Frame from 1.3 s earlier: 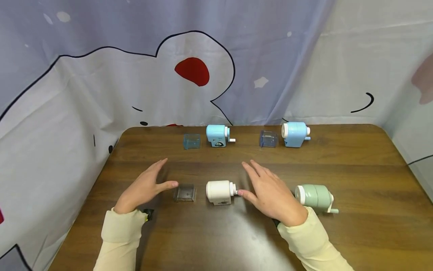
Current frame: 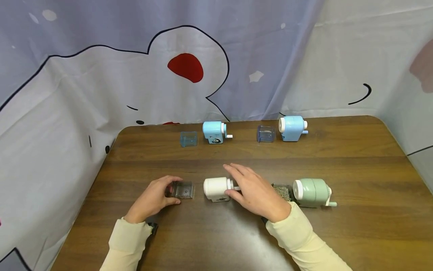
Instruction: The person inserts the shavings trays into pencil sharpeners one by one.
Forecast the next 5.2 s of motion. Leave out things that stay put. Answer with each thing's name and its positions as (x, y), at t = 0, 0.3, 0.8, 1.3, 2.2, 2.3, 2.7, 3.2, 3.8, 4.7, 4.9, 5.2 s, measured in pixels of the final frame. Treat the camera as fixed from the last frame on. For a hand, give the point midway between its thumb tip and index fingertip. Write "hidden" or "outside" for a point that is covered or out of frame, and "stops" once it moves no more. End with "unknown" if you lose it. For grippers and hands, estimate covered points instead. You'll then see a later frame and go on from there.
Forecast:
smoky gray transparent tray: (183, 190) (186, 192) (194, 193) (197, 192) (200, 193) (200, 193) (202, 193) (203, 193) (203, 193) (203, 194) (203, 194) hidden
left hand: (180, 190) (183, 191) (191, 192) (194, 191) (201, 192) (202, 191) (203, 191) (206, 191) (208, 190) (211, 190) stops

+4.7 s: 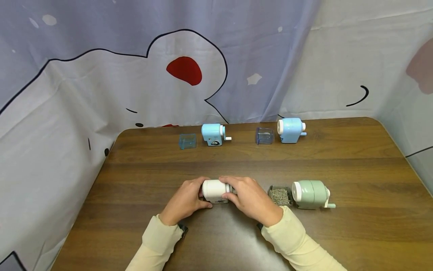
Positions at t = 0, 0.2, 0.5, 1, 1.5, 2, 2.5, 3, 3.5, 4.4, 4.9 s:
left hand: (210, 192) (211, 192) (212, 192) (213, 191) (213, 191) (212, 188) (234, 177) (275, 187) (274, 189) (271, 192) (272, 194)
right hand: (218, 186) (218, 187) (218, 186) (218, 186) (218, 186) (218, 183) (250, 173) (287, 174) (299, 183) (302, 190) (304, 191)

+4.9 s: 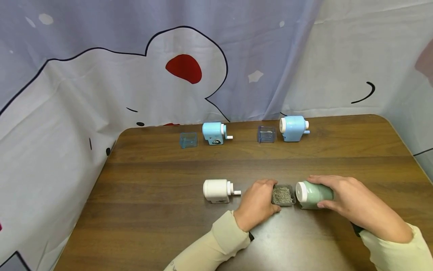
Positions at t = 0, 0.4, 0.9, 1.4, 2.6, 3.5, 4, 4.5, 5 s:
tray filled with shavings: (283, 195) (287, 196) (290, 197) (293, 197) (295, 200) (297, 202) (298, 204) hidden hidden

